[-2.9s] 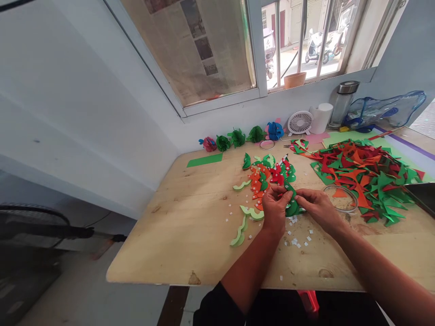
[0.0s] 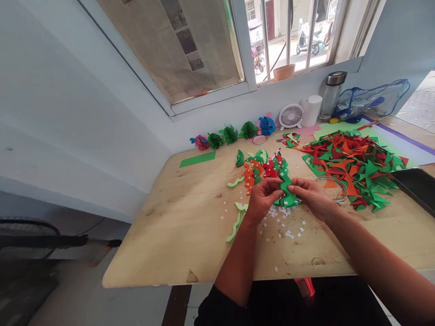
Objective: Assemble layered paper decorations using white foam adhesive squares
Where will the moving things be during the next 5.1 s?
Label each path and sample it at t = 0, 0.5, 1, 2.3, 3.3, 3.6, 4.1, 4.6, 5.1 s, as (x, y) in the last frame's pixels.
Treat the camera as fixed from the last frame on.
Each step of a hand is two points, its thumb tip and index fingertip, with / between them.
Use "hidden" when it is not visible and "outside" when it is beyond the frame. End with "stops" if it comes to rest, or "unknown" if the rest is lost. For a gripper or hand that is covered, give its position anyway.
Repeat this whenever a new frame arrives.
dark green wavy paper cutout: (287, 189) (285, 189) (283, 187) (278, 182) (280, 182) (282, 180) (282, 177) (280, 178) (276, 182)
left hand: (286, 192)/(283, 185) (286, 187)/(282, 188) (283, 186)/(280, 186) (275, 183)/(270, 181) (277, 183)/(273, 182) (284, 185)/(278, 185) (284, 183)/(274, 177) (277, 182)/(277, 180) (275, 183)/(271, 182)
right hand: (287, 188)/(287, 189) (284, 189)/(287, 190) (284, 189)/(285, 192) (287, 188)/(284, 179) (285, 189)/(285, 176) (287, 187)/(287, 173) (288, 187)/(290, 170) (286, 189)/(286, 174) (291, 183)/(290, 177)

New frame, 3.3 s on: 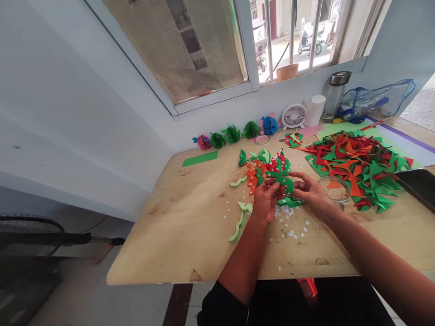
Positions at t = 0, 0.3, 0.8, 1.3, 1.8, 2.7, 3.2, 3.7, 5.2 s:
dark green wavy paper cutout: (283, 182) (285, 180) (286, 177) (283, 178) (279, 182) (284, 183) (281, 184) (280, 186) (288, 197)
left hand: (281, 182)/(277, 182) (287, 185)/(282, 184) (288, 182)/(277, 177) (280, 182)/(281, 180) (278, 183)/(274, 182) (285, 187)/(284, 183) (279, 184)/(276, 182) (276, 182)/(272, 181) (284, 189)/(289, 188)
right hand: (289, 189)/(288, 176) (290, 187)/(290, 172) (292, 187)/(293, 170) (290, 189)/(290, 174) (295, 183)/(293, 177) (289, 189)/(290, 190) (294, 190)/(290, 191) (292, 186)/(290, 189) (289, 191)/(285, 192)

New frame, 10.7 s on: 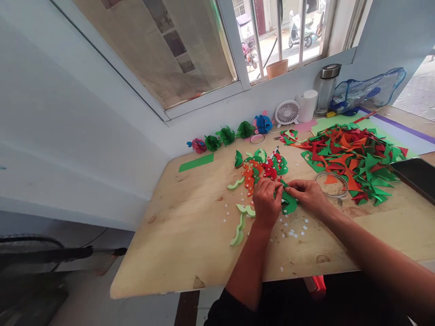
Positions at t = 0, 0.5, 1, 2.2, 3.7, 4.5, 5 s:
dark green wavy paper cutout: (287, 197) (287, 198) (288, 197) (289, 195) (286, 187) (287, 178) (285, 177)
left hand: (282, 188)/(283, 188) (281, 189)/(283, 190) (283, 188)/(284, 187) (280, 194)/(277, 200) (285, 188)/(281, 188) (291, 193)/(282, 182) (288, 191)/(279, 180)
right hand: (285, 190)/(283, 193) (284, 191)/(284, 194) (284, 188)/(284, 191) (284, 189)/(286, 190) (288, 181)/(285, 183) (288, 183)/(291, 186) (293, 179)/(289, 183)

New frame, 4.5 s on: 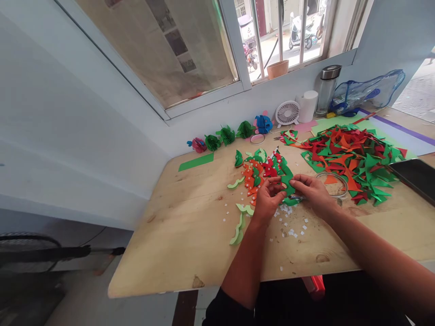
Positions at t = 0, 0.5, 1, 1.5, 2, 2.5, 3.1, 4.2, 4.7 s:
dark green wavy paper cutout: (287, 177) (285, 176) (286, 176) (287, 175) (288, 175) (289, 172) (283, 174) (288, 172) (295, 167)
left hand: (291, 192)/(282, 181) (288, 191)/(279, 180) (288, 190)/(282, 183) (290, 194)/(286, 184) (289, 192)/(286, 183) (284, 189)/(284, 189) (280, 189)/(282, 188) (278, 187)/(280, 188) (296, 214)/(294, 216)

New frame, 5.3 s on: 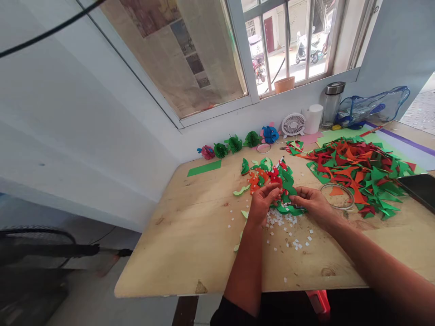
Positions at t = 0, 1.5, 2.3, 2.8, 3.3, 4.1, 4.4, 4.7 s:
dark green wavy paper cutout: (287, 186) (297, 180) (292, 183) (293, 185) (287, 196) stops
left hand: (281, 190)/(281, 187) (273, 205)/(274, 205) (282, 199)/(284, 198) (282, 200)/(284, 194) (285, 196)/(282, 198) stops
right hand: (289, 197)/(289, 197) (295, 188)/(298, 194) (294, 194)/(292, 192) (294, 193)/(291, 193) (289, 199)/(287, 203) (287, 203)/(286, 204) stops

